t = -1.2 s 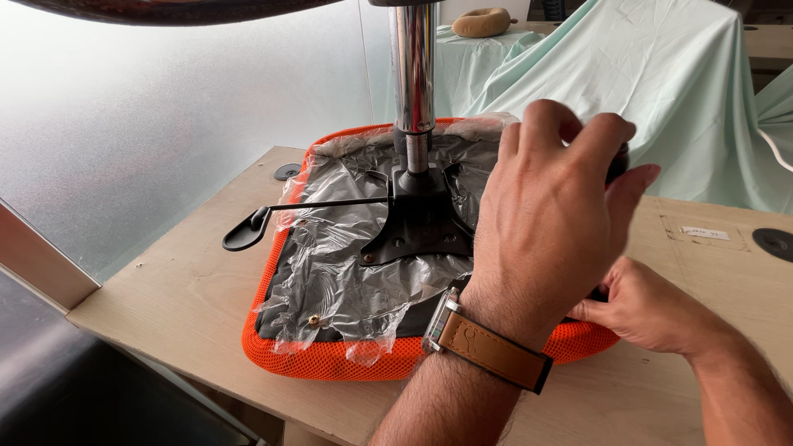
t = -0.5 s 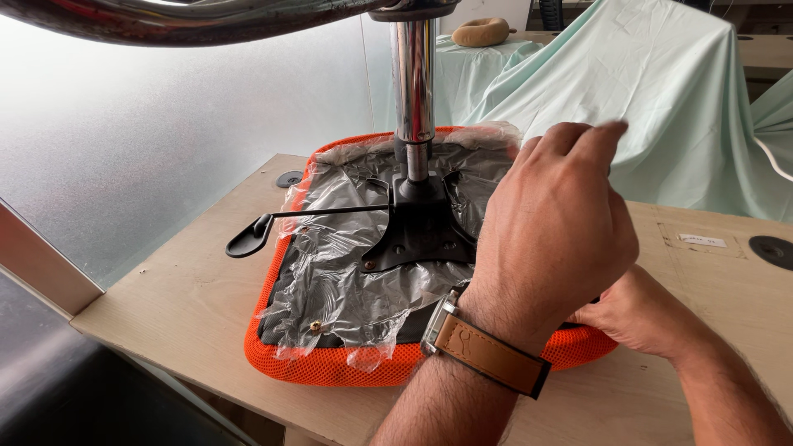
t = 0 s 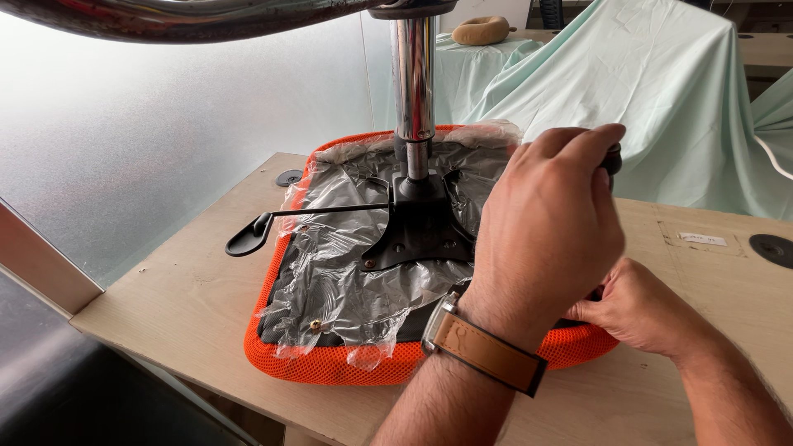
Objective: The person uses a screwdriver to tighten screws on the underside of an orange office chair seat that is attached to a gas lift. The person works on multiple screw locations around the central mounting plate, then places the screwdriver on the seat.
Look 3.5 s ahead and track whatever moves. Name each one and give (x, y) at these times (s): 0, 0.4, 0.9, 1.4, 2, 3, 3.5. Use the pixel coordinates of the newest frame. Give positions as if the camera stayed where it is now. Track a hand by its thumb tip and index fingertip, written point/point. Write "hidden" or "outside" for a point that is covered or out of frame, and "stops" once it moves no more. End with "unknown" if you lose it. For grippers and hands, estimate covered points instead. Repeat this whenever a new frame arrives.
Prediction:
red and black screwdriver: (612, 162) (604, 157) (595, 160) (569, 180) (541, 202) (402, 276) (402, 276)
left hand: (612, 161)/(619, 124) (608, 167)/(611, 130) (601, 167)/(602, 119) (611, 181)/(611, 117) (569, 193)/(569, 139) (342, 308)/(308, 260) (364, 369)/(321, 281)
right hand: (552, 301)/(548, 286) (555, 308)/(551, 307) (549, 305)/(544, 293) (546, 295)/(538, 265) (542, 308)/(547, 304) (519, 301)/(551, 242) (532, 373)/(551, 276)

